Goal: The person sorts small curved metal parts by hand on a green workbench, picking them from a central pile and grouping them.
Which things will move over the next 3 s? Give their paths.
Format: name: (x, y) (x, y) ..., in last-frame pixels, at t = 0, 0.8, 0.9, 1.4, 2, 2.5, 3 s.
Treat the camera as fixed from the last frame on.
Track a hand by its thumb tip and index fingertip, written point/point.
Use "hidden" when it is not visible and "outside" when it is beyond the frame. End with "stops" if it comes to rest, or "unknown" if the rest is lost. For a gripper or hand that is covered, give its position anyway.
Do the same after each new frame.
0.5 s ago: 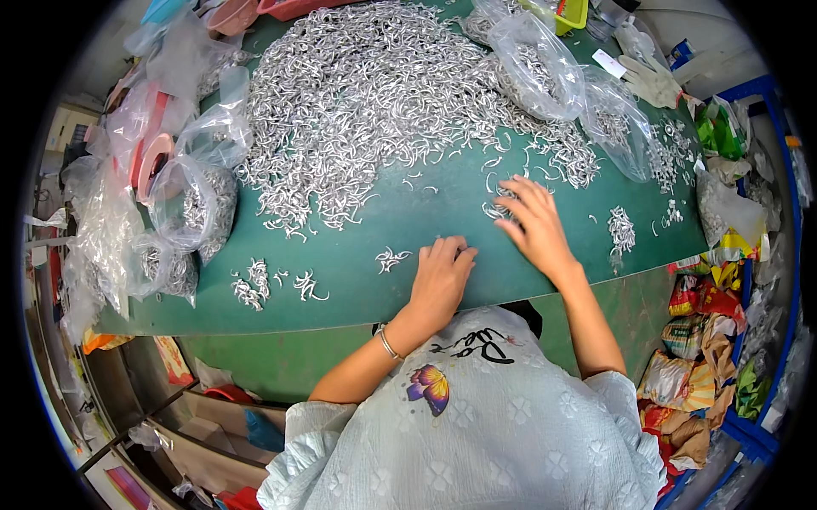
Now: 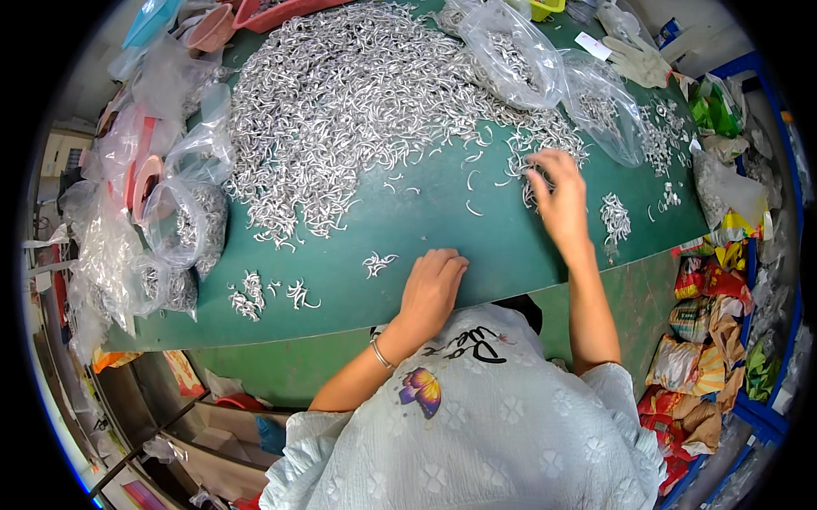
small bunch of curved metal parts: (534, 186) (539, 189) (542, 189) (498, 168) (466, 201) (500, 186) (503, 194)
left hand: (461, 271)/(464, 263) (457, 275)/(464, 262) (454, 276)/(464, 263) (459, 286)/(474, 272) stops
right hand: (525, 175)/(525, 161) (480, 178)/(476, 164) (476, 182)/(470, 166) (462, 209)/(484, 165) (484, 204)/(487, 178) (524, 173)/(522, 158) (506, 209)/(504, 198)

